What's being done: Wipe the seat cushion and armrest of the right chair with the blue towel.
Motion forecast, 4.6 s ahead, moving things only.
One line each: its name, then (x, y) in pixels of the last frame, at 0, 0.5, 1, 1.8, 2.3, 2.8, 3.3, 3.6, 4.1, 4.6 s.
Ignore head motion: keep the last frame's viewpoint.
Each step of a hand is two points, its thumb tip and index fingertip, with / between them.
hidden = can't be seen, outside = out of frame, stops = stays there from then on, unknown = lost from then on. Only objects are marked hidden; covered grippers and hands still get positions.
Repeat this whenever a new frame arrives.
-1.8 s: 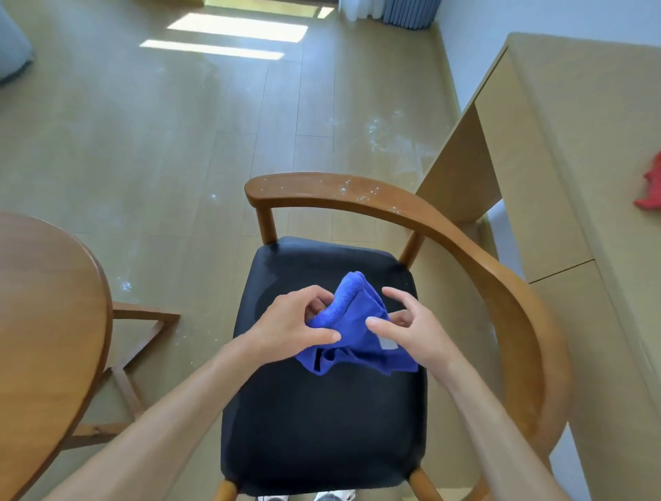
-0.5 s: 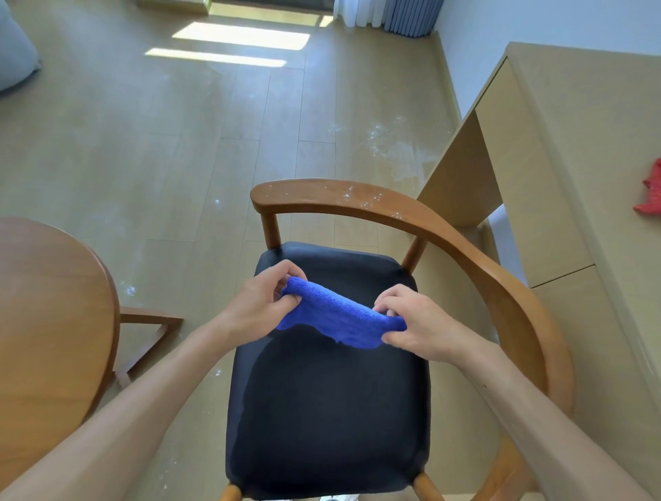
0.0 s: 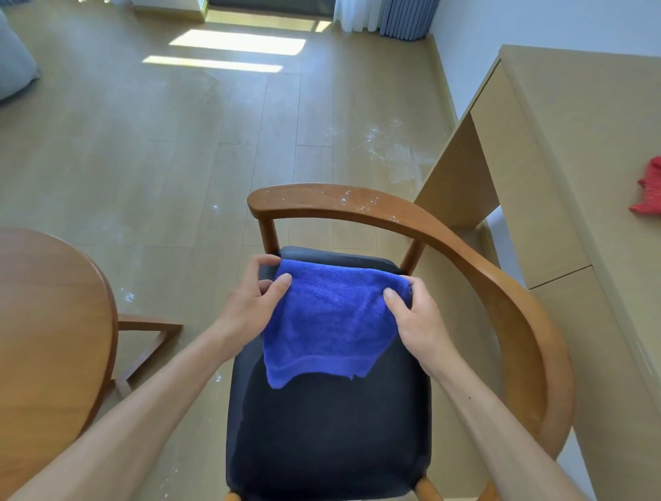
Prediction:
blue towel: (330, 318) (333, 316) (331, 311) (306, 349) (304, 342) (307, 335) (266, 298) (279, 292) (363, 293) (337, 279)
left hand: (289, 272)/(284, 260) (290, 302)/(293, 282) (290, 316)/(302, 278) (267, 328)/(256, 315) (338, 333)/(308, 320) (335, 344)/(321, 312) (267, 282)/(267, 264) (288, 281)/(289, 264) (372, 297)/(374, 280) (353, 274)/(347, 253)
right hand: (387, 287)/(387, 282) (384, 307)/(391, 269) (379, 309)/(374, 293) (354, 356)/(349, 346) (367, 359)/(377, 339) stops

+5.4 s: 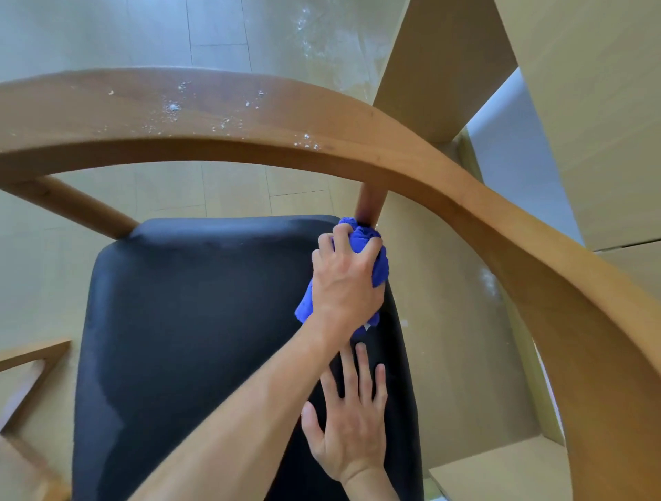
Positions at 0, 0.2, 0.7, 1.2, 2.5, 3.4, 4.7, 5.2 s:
blue towel: (347, 275) (374, 312) (181, 254) (324, 275) (286, 385) (139, 355) (281, 493) outside
left hand: (367, 293)/(371, 260) (409, 325)/(427, 304) (192, 233)/(189, 200) (343, 270)/(339, 244) (309, 399)/(299, 358) (20, 444)/(63, 410) (184, 470)/(172, 395) (116, 466)/(159, 395)
right hand: (307, 402)/(324, 351) (310, 410)/(326, 367) (308, 403)/(323, 349) (308, 401)/(325, 350) (324, 394)/(325, 354) (120, 368)/(117, 318) (258, 494)/(289, 455) outside

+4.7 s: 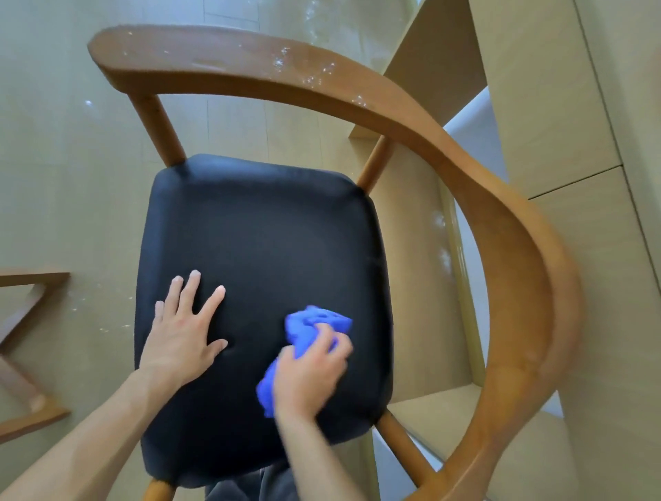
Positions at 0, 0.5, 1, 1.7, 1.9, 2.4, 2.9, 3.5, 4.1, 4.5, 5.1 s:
blue towel: (302, 353) (320, 416) (170, 400) (335, 379) (324, 399) outside outside outside (508, 463) outside (554, 382)
left hand: (225, 341)/(217, 287) (180, 327)/(213, 282) (162, 313)/(202, 285) (179, 343)/(194, 307) (168, 370)/(175, 334) (37, 464)/(49, 424) outside outside outside outside outside
right hand: (285, 354)/(308, 330) (339, 426)/(316, 424) (162, 439)/(139, 416) (335, 384)/(312, 370) (315, 391)/(305, 361) outside outside outside (485, 453)/(523, 443) outside (527, 374)/(566, 361)

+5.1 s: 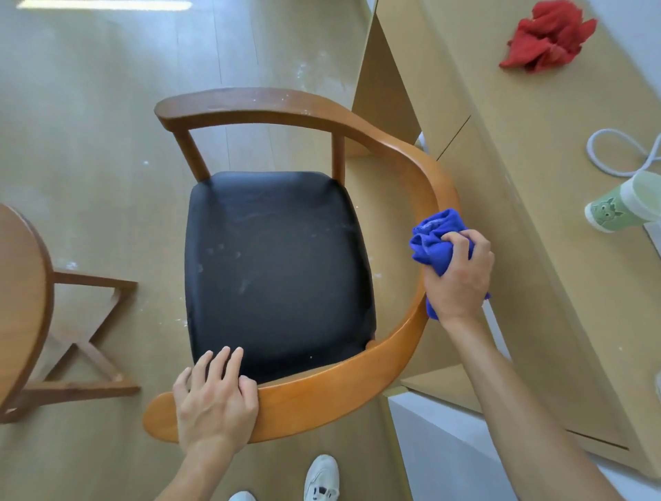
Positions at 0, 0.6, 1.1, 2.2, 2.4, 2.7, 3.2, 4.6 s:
blue towel: (444, 256) (428, 303) (429, 297) (403, 153) (408, 154) (449, 234) (396, 143) (329, 116)
left hand: (237, 375)/(233, 361) (242, 378)/(233, 362) (244, 381)/(251, 375) (345, 150)/(367, 106) (343, 153)/(367, 109) (346, 152)/(368, 106) (342, 150)/(367, 107) (345, 114)/(341, 111)
right hand: (428, 255)/(447, 239) (407, 305)/(429, 285) (409, 300)/(437, 271) (382, 147)/(400, 120) (393, 159)/(408, 134) (435, 222)/(468, 208) (379, 128)/(392, 113) (364, 139)/(385, 138)

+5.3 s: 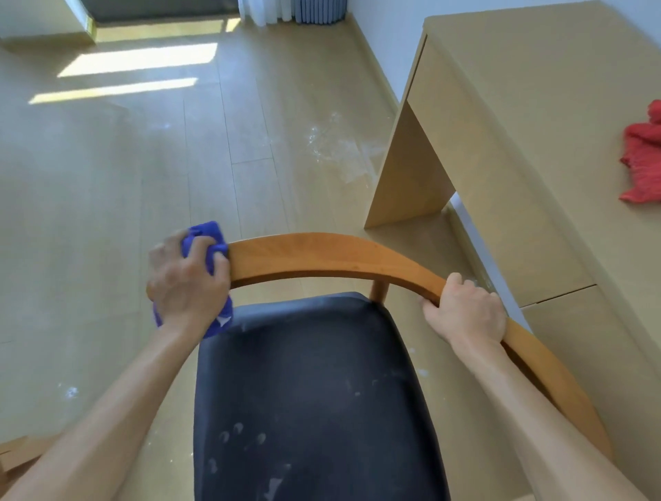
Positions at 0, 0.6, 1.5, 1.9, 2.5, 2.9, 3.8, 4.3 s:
blue towel: (196, 277) (290, 257) (404, 272) (178, 287) (217, 266) (404, 270) (358, 256) (367, 261)
left hand: (212, 250)/(207, 247) (299, 260)/(294, 251) (443, 273)/(430, 270) (186, 275)/(179, 266) (244, 244)/(238, 242) (438, 268)/(434, 268) (397, 253)/(394, 251) (383, 288)/(393, 264)
right hand: (419, 290)/(453, 291) (419, 290)/(452, 291) (435, 292)/(453, 290) (420, 289)/(450, 288) (419, 290)/(451, 287) (442, 291)/(455, 289) (422, 289)/(450, 287) (432, 301)/(442, 274)

